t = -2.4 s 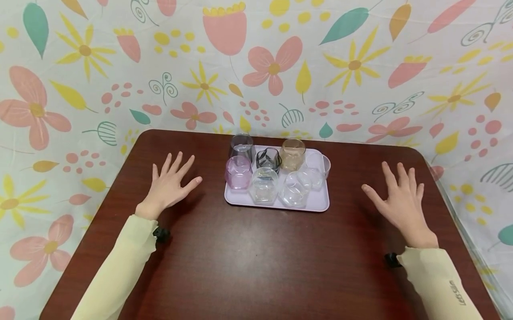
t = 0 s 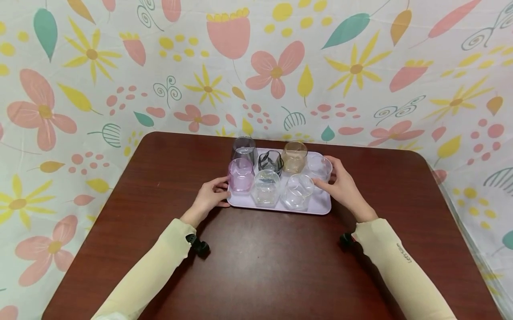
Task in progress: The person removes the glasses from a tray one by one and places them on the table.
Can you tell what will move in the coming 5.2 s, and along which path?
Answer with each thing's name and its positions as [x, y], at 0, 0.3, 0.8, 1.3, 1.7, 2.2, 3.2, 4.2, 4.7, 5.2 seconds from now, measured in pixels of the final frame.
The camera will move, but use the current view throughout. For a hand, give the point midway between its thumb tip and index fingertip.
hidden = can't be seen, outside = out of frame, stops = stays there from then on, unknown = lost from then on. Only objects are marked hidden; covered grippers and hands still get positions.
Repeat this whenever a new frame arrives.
clear faceted glass: [318, 172] [320, 171] [332, 163] [345, 157] [348, 152] stops
right hand: [328, 169] [329, 168] [343, 158] [359, 150] [361, 146] [362, 144] [369, 144] [354, 165] [332, 181] [317, 189]

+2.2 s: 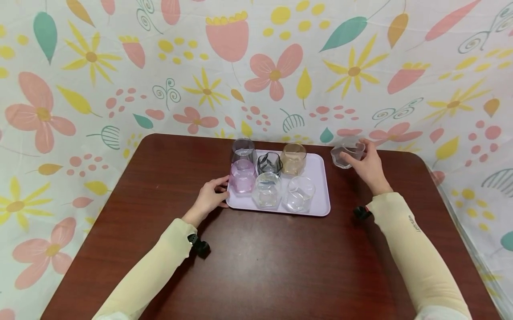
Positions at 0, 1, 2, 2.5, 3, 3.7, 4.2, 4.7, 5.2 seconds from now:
clear gold-rimmed glass: [299, 195] [299, 195] [299, 195] [299, 195] [299, 195] [299, 194] [300, 195] [307, 196] [317, 197]
right hand: [360, 146] [367, 146] [353, 167] [331, 182] [316, 191] [310, 191] [311, 192] [318, 193] [328, 194]

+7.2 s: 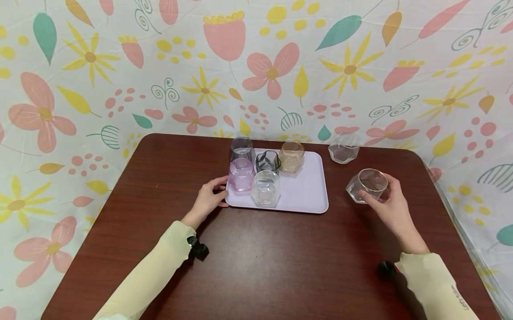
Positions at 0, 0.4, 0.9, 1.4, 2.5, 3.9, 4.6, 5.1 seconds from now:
clear gold-rimmed glass: [367, 186] [373, 180] [377, 170] [380, 162] [377, 149] [372, 149] stops
right hand: [380, 184] [386, 178] [392, 167] [394, 158] [391, 144] [387, 145] [383, 156] [374, 164]

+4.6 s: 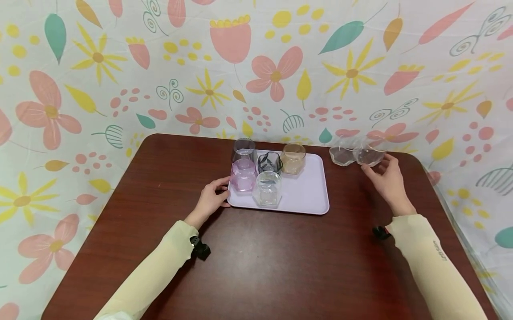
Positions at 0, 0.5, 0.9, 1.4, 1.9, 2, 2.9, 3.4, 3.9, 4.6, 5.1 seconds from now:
clear iridescent glass: [267, 189] [267, 189] [267, 189] [267, 189] [267, 189] [267, 189] [267, 189] [268, 189] [268, 189] [280, 190] [302, 186]
right hand: [383, 159] [374, 166] [362, 172] [344, 179] [323, 184] [319, 185] [287, 189] [280, 186] [277, 184] [289, 185] [313, 180]

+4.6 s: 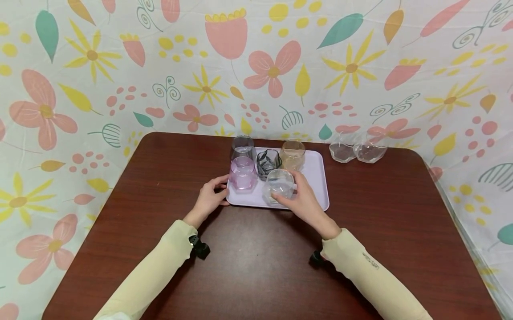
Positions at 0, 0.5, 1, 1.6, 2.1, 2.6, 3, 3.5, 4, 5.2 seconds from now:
clear iridescent glass: [279, 188] [302, 184] [322, 184] [351, 181] [372, 181] [388, 178] [399, 176] [407, 168] [409, 160] [401, 149]
right hand: [288, 182] [313, 178] [334, 177] [363, 177] [384, 177] [403, 174] [413, 171] [421, 164] [424, 153] [418, 143]

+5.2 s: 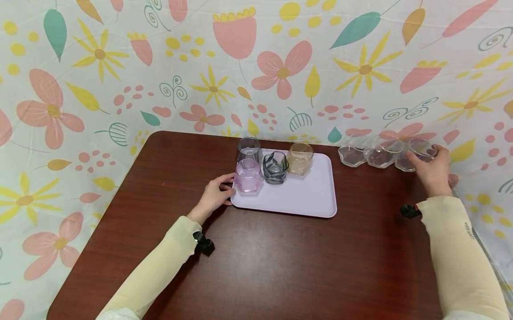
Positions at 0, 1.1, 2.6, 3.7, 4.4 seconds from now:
right hand: [433, 149] [437, 162] [410, 175] [368, 184] [347, 181]

